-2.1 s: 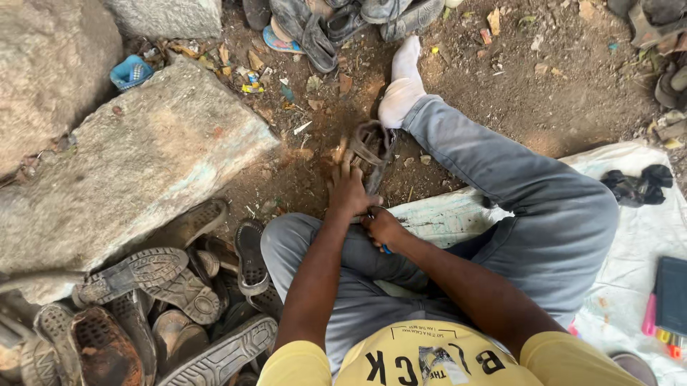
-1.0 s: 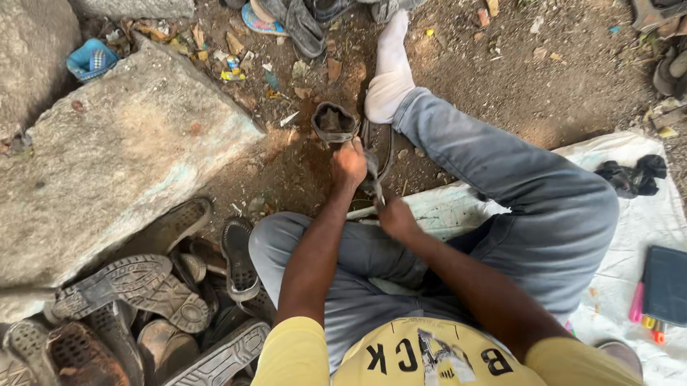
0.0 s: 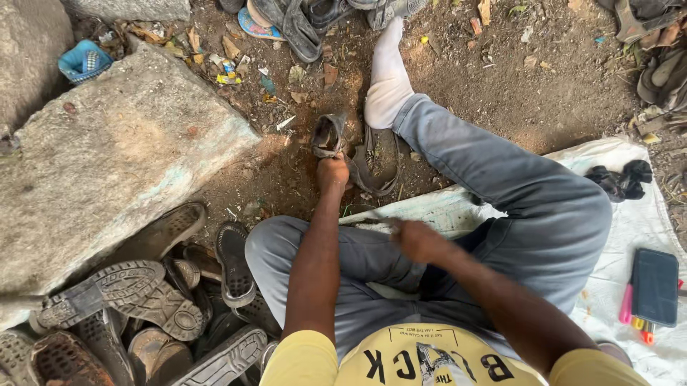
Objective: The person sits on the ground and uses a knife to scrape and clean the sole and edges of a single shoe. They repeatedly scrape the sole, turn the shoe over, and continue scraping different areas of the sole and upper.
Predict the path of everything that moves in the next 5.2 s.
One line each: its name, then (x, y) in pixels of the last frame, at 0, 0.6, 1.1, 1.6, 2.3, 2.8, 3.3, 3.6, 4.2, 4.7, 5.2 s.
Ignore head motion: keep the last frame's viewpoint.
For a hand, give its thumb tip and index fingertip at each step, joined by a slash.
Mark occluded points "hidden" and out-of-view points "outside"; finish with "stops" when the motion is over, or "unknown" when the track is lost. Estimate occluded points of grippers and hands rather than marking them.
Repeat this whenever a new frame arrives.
knife: (382, 222) (413, 163) (356, 150) (367, 175) (359, 184) (368, 194) (357, 189) (422, 171) (392, 196) (384, 186) (381, 195)
dark brown shoe upper: (328, 137) (334, 142) (315, 146) (310, 172) (305, 196) (306, 200) (312, 202) (305, 186) (314, 191) (316, 191) (303, 166)
left hand: (342, 151)/(342, 167) (379, 144)/(374, 141) (348, 158)/(342, 152) (348, 171)/(338, 159) (336, 182)/(327, 183) (338, 187)/(330, 189) (340, 191)/(330, 191) (330, 194)/(315, 186) (379, 185)/(349, 160) (356, 179)/(350, 180) (312, 189)/(304, 187)
right hand: (389, 232)/(391, 227) (415, 175)/(418, 157) (368, 166)/(367, 158) (374, 184)/(380, 187) (374, 200)/(356, 172) (384, 205)/(366, 187) (374, 204)/(359, 191) (430, 196)/(426, 177) (397, 207)/(393, 190) (393, 202)/(390, 180) (397, 216)/(400, 215)

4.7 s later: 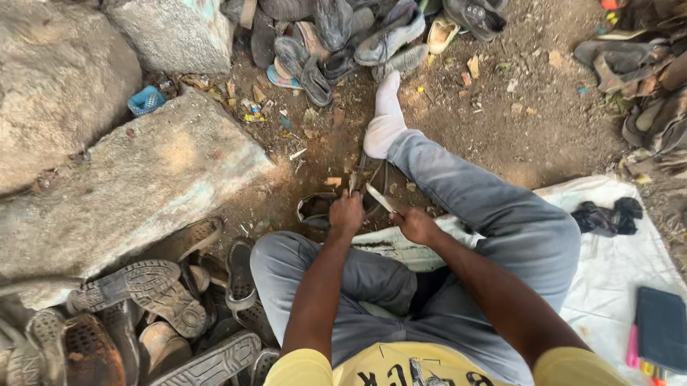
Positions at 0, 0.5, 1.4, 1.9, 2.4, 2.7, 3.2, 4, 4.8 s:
knife: (383, 202) (383, 214) (381, 196) (385, 185) (394, 183) (383, 189) stops
dark brown shoe upper: (323, 207) (310, 180) hidden hidden hidden hidden hidden hidden hidden
dark brown shoe sole: (372, 182) (372, 182) (356, 179) (360, 172) (149, 272) hidden hidden hidden hidden
worn grey shoe: (315, 81) (315, 81) (315, 81) (315, 81) (315, 81) (315, 81) (303, 60) (332, 173) (342, 164)
left hand: (360, 197)/(354, 198) (317, 200)/(310, 198) (343, 187)/(333, 192) (347, 186)/(349, 194) (191, 315)/(202, 296) (235, 231)/(240, 222) (327, 76)/(313, 66) (324, 200)/(320, 197) (347, 178)/(339, 165)
right hand: (391, 216)/(388, 197) (398, 233)/(401, 234) (399, 214)/(389, 201) (394, 201)/(394, 184) (399, 200)/(401, 178) (391, 206)/(394, 190) (390, 204)/(391, 182) (386, 207)/(390, 191) (385, 205)/(389, 180)

